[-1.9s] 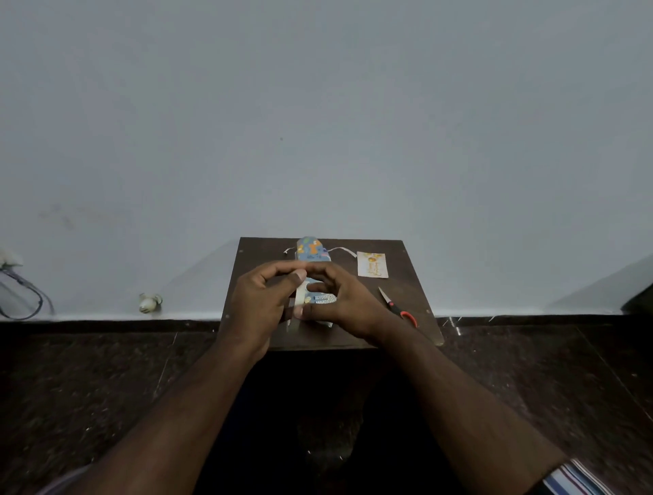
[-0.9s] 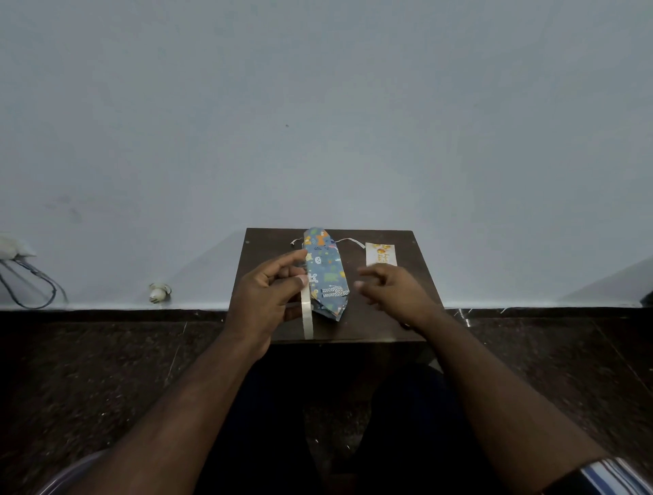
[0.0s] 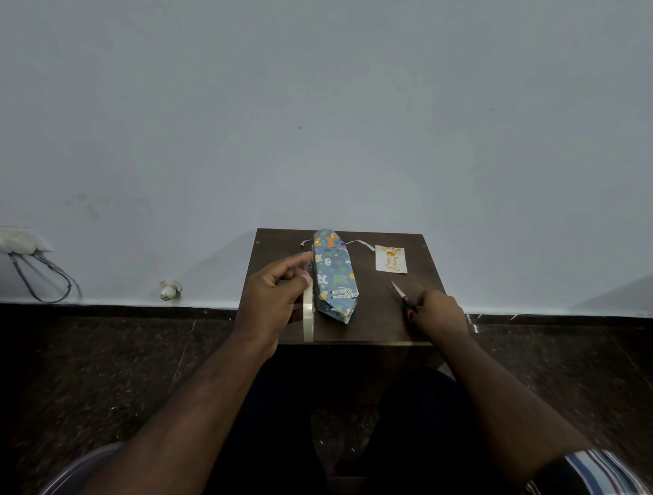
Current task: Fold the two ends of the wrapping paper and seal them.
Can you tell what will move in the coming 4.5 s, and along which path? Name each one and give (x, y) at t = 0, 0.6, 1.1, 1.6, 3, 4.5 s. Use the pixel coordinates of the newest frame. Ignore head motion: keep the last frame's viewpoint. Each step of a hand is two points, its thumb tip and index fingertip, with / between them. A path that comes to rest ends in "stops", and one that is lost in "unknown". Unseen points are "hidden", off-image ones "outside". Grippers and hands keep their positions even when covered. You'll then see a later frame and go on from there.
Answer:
roll of clear tape: (308, 311) (305, 311) (307, 311) (306, 311) (317, 306) (305, 289)
red-handled scissors: (406, 300) (353, 287) (343, 280) (343, 277) hidden (408, 314)
small piece of clear tape: hidden hidden hidden hidden (306, 253) (286, 263)
left hand: (307, 274)/(312, 251) (305, 274)/(310, 252) (308, 277)/(312, 250) (307, 276)/(312, 249) (318, 280)/(306, 245) (303, 284)/(291, 254)
right hand: (411, 311)/(421, 314) (374, 303)/(357, 287) (361, 287)/(344, 278) (362, 281)/(344, 273) (324, 268)/(325, 257) (317, 285)/(322, 279)

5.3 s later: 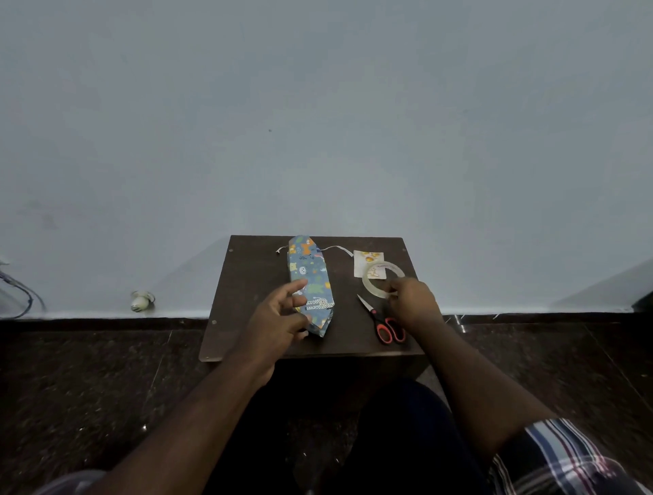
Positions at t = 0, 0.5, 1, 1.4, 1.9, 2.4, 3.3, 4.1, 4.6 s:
box in blue patterned wrapping paper: (310, 283) (310, 283) (310, 283) (310, 284) (313, 281) (296, 289) (291, 301) (292, 303) (287, 299)
small piece of clear tape: hidden hidden (315, 292) hidden hidden hidden (314, 268) (316, 265) (309, 259)
left hand: (309, 317)/(308, 280) (313, 326)/(318, 284) (295, 322)/(309, 284) (303, 338)/(295, 285) (324, 330)/(304, 272) (300, 310)/(290, 278) (294, 300)/(289, 277) (290, 301)/(289, 278) (293, 303)/(284, 274)
right hand: (398, 302)/(386, 297) (330, 289)/(331, 281) (318, 303)/(324, 294) (339, 322)/(338, 295) (341, 307)/(348, 263) (309, 309)/(334, 254) (299, 297)/(322, 243) (308, 290)/(324, 242) (297, 306)/(313, 247)

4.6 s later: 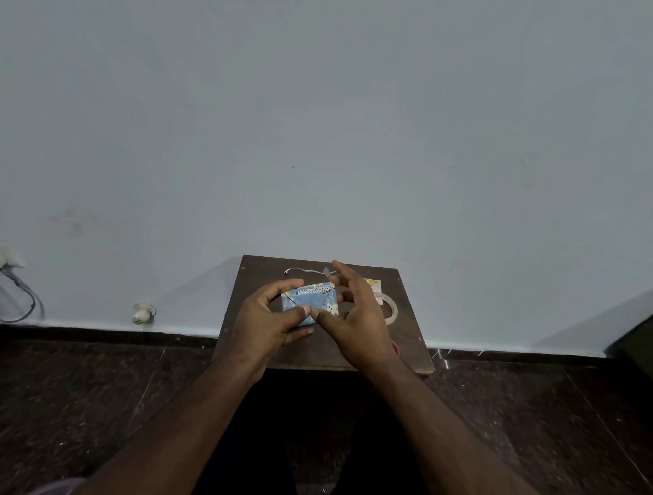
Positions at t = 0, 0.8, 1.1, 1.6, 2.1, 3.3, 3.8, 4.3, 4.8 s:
box in blue patterned wrapping paper: (310, 302) (306, 295) (306, 295) (307, 293) (308, 295) (310, 296) (312, 292) (331, 288) (338, 290)
small piece of clear tape: (329, 272) (313, 309) (312, 310) (313, 315) (312, 313) (315, 306) (315, 299) hidden hidden
left hand: (312, 308)/(306, 283) (306, 304)/(301, 280) (304, 304)/(300, 282) (308, 309)/(303, 286) (316, 307)/(304, 286) (308, 302)/(302, 280) (302, 300)/(300, 277) (286, 311)/(294, 289) (296, 313)/(296, 291)
right hand: (316, 310)/(332, 262) (313, 318)/(322, 313) (312, 320)/(320, 315) (315, 318)/(320, 321) (316, 315)/(323, 322) (315, 314)/(325, 319) (320, 318)/(327, 314) (331, 299)/(326, 291) (338, 294)/(340, 288)

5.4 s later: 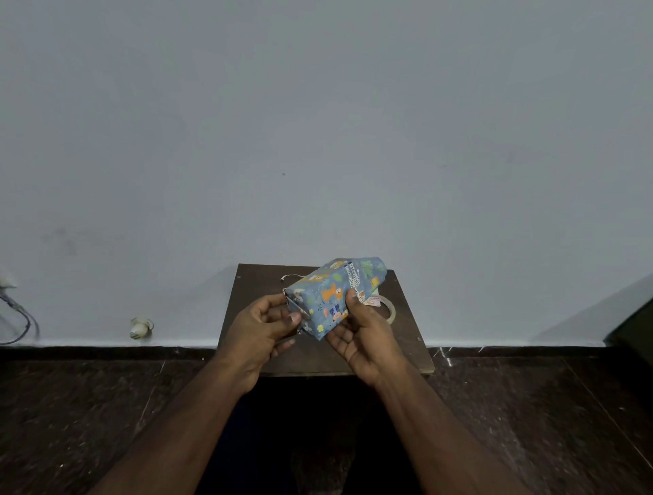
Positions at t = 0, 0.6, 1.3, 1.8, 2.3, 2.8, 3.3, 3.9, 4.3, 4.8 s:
box in blue patterned wrapping paper: (333, 295) (331, 291) (333, 291) (331, 285) (337, 290) (335, 288) (335, 286) (328, 286) (288, 293) (294, 303)
left hand: (301, 315)/(296, 297) (300, 313)/(298, 298) (304, 319)/(299, 297) (302, 332)/(295, 301) (304, 331)/(301, 302) (303, 331)/(293, 290) (305, 329)/(294, 292) (314, 318)/(298, 275) (291, 306)/(285, 284) (278, 305)/(285, 272)
right hand: (344, 292)/(331, 296) (328, 302)/(330, 295) (328, 311)/(333, 294) (331, 315)/(332, 293) (339, 302)/(332, 291) (348, 312)/(335, 294) (345, 295)/(332, 288) (316, 320)/(331, 287) (319, 310)/(327, 279) (309, 323)/(316, 295)

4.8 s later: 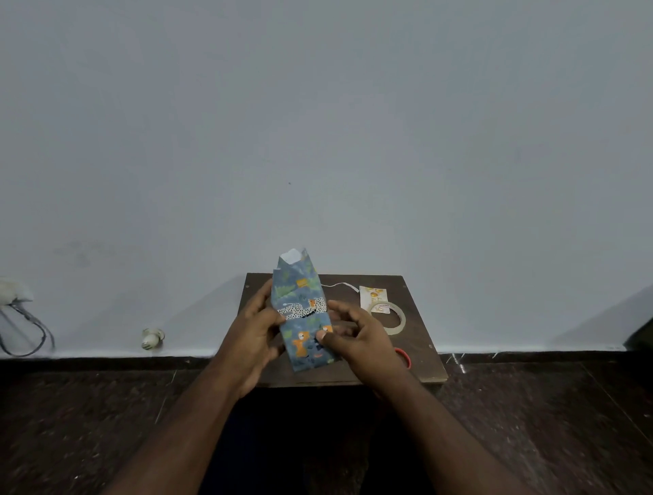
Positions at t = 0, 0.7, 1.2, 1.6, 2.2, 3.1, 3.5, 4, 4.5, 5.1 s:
box in blue patterned wrapping paper: (302, 312) (305, 317) (305, 316) (308, 316) (308, 334) stops
left hand: (286, 315)/(293, 282) (299, 330)/(290, 279) (301, 326)/(281, 283) (301, 333)/(293, 304) (301, 346)/(299, 321) (303, 338)/(300, 321) (303, 340)/(305, 323) (304, 344)/(306, 325) (294, 328)/(294, 318) (307, 323)/(307, 308)
right hand: (317, 332)/(324, 304) (318, 318)/(322, 311) (325, 326)/(329, 323) (315, 327)/(328, 284) (330, 337)/(329, 307) (315, 314)/(307, 305) (328, 322)/(328, 304) (318, 321)/(318, 307) (316, 333)/(312, 315) (324, 316)/(320, 301)

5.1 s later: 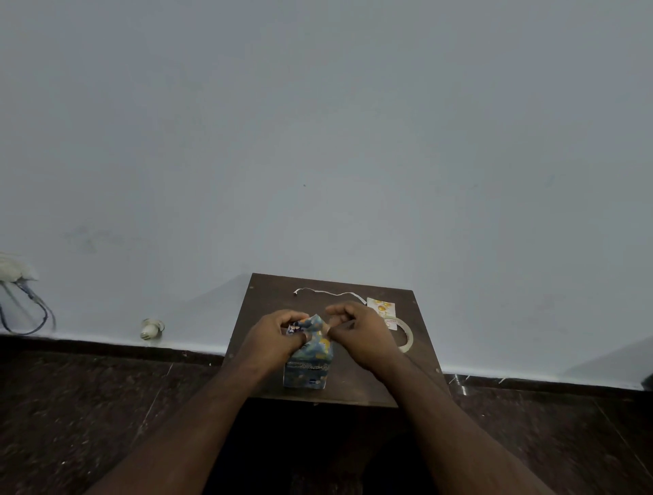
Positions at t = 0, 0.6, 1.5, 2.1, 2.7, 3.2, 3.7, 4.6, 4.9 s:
left hand: (310, 338)/(311, 321) (299, 330)/(292, 322) (308, 356)/(311, 350) (302, 359)/(304, 359) (298, 353)/(303, 339) (295, 355)/(310, 341) (302, 345)/(298, 331) (303, 347)/(309, 322) (302, 346)/(305, 327)
right hand: (328, 332)/(326, 315) (316, 355)/(316, 339) (317, 356)/(313, 352) (317, 357)/(316, 345) (320, 340)/(319, 341) (322, 337)/(329, 336) (323, 340)/(320, 326) (332, 339)/(318, 337) (335, 349)/(319, 344)

